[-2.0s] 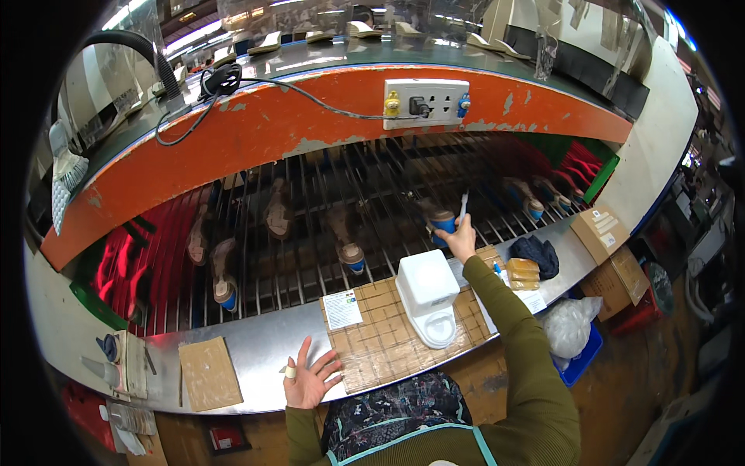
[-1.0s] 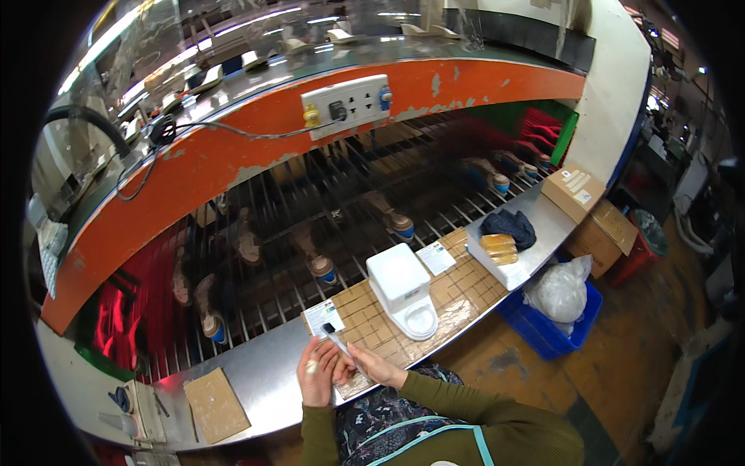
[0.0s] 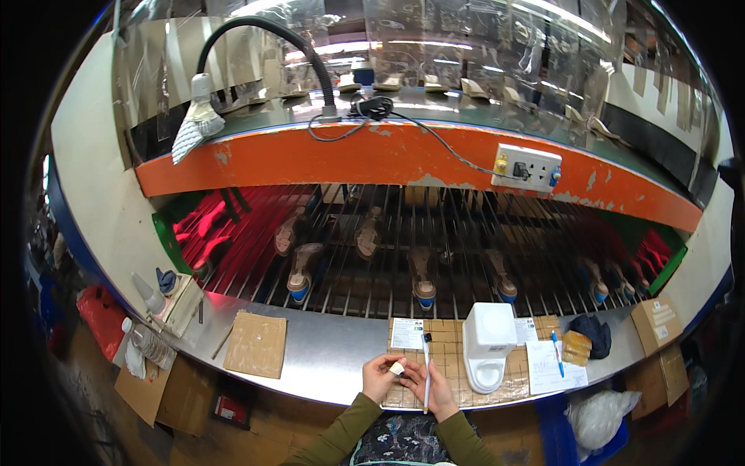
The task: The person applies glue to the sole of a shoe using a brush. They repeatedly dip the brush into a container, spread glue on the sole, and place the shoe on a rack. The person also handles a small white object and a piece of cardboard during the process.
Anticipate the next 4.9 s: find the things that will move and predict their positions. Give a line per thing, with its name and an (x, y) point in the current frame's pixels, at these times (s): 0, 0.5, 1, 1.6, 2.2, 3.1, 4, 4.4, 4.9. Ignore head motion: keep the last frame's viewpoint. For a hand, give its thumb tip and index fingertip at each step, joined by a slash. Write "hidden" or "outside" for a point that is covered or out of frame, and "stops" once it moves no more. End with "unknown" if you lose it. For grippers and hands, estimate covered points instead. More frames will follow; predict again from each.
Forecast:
left hand: (402, 361)/(403, 356) (398, 362)/(399, 359) (401, 360)/(402, 356) (401, 364)/(400, 361) (401, 369)/(399, 369) (385, 367)/(375, 368) (378, 364)/(372, 374) (396, 370)/(393, 363) (425, 385)/(425, 380)
right hand: (432, 359)/(405, 361) (439, 361)/(426, 375) (443, 360)/(425, 373) (435, 365)/(421, 381) (417, 376)/(409, 370) (447, 364)/(428, 376) stops

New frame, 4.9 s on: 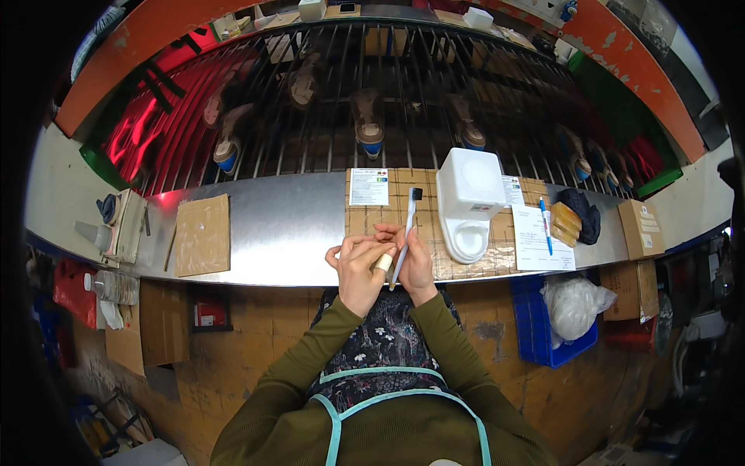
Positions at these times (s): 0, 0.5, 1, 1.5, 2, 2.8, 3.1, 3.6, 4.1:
white toothbrush with black bristles: (405, 239) (398, 239) (407, 238) (398, 238) (386, 243) (395, 241) (387, 243) (383, 246) (391, 244)
left hand: (391, 253)/(391, 247) (384, 257)/(385, 254) (383, 249)/(382, 245) (375, 248)/(375, 244) (358, 243)/(358, 241) (372, 242)/(370, 237) (365, 242)/(364, 240) stops
right hand: (415, 226)/(398, 247) (404, 228)/(391, 252) (417, 222)/(398, 240) (403, 230)/(379, 240) (388, 240)/(369, 239) (400, 234)/(375, 237) (388, 240)/(369, 237) (384, 244)/(367, 238) (395, 237)/(373, 236)

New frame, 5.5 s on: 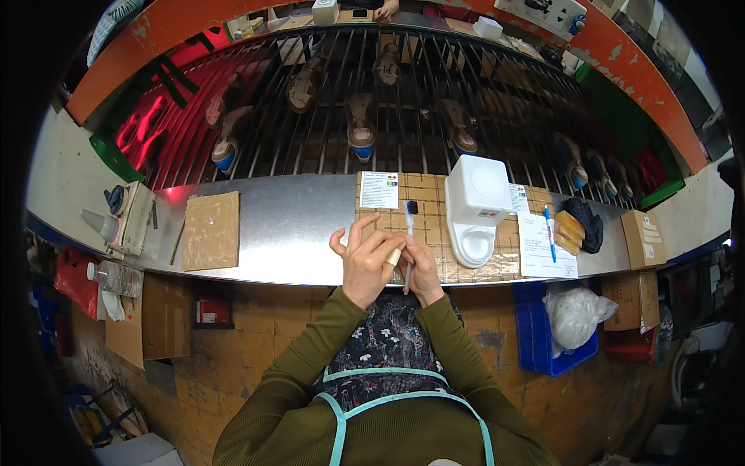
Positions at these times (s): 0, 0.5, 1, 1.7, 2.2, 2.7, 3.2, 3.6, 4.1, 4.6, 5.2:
left hand: (397, 247)/(401, 241) (398, 248)/(397, 247) (415, 249)/(417, 244) (409, 244)/(407, 254) (412, 250)/(415, 245) (407, 250)/(408, 249) (421, 257)/(422, 254) (421, 260)/(421, 257) (418, 260)/(419, 258) stops
right hand: (409, 236)/(387, 235) (427, 228)/(416, 256) (437, 234)/(392, 233) (436, 241)/(416, 256) (424, 240)/(395, 237) (415, 238)/(393, 236) (450, 253)/(406, 252) (442, 253)/(401, 251) (440, 257)/(404, 253) (445, 258)/(403, 255) (439, 261)/(389, 250)

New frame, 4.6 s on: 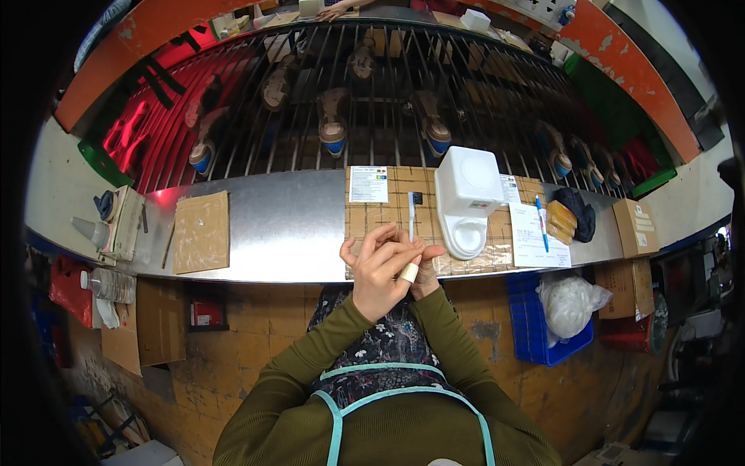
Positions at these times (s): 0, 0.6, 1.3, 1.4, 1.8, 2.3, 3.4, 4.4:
white toothbrush with black bristles: (412, 233) (408, 234) (403, 241) (402, 241) (399, 242) (399, 243) (495, 256) (494, 262)
left hand: (414, 257)/(416, 254) (411, 260)/(413, 257) (402, 269)/(412, 266) (402, 270)/(412, 267) (401, 276)/(407, 270) (395, 273)/(401, 268) (377, 168)/(375, 167) (370, 160)/(372, 155)
right hand: (437, 251)/(394, 250) (430, 255)/(380, 244) (421, 277)/(401, 262) (419, 277)/(401, 263) (414, 276)/(399, 262) (416, 277)/(401, 262) (491, 255)/(495, 253) (532, 316)/(555, 258)

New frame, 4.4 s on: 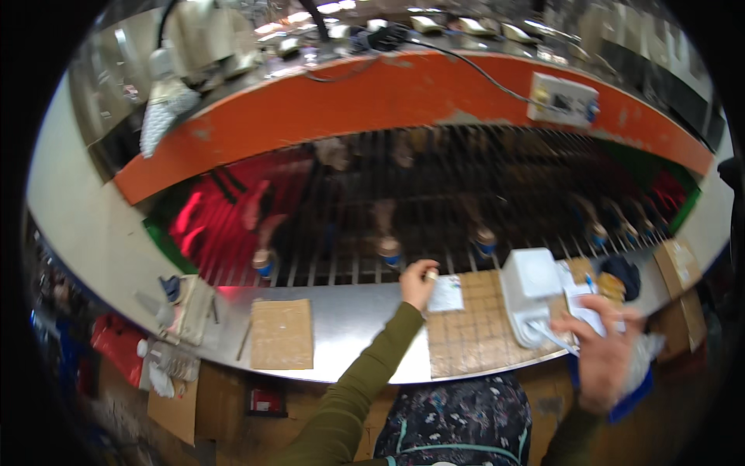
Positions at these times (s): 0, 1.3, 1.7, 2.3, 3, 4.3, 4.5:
left hand: (432, 266)/(433, 261) (427, 268)/(428, 262) (425, 264)/(428, 260) (418, 266)/(419, 260) (419, 269)/(421, 263) (452, 290)/(453, 287) (450, 290)/(450, 290)

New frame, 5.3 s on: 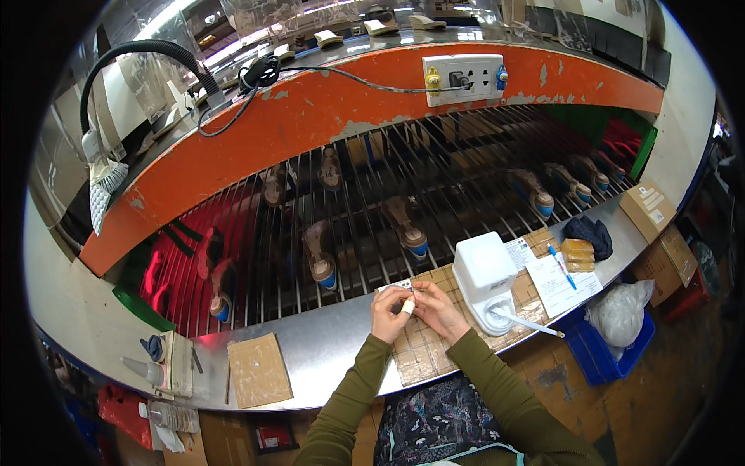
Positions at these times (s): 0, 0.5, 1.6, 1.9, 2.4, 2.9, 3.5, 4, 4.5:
left hand: (410, 299)/(410, 295) (395, 288)/(398, 287) (417, 299)/(419, 289) (415, 298)/(418, 290) (411, 298)/(415, 291) stops
right hand: (418, 291)/(413, 284) (431, 282)/(425, 287) (422, 286)/(425, 297) (420, 291)/(418, 292) (419, 293)/(408, 285) stops

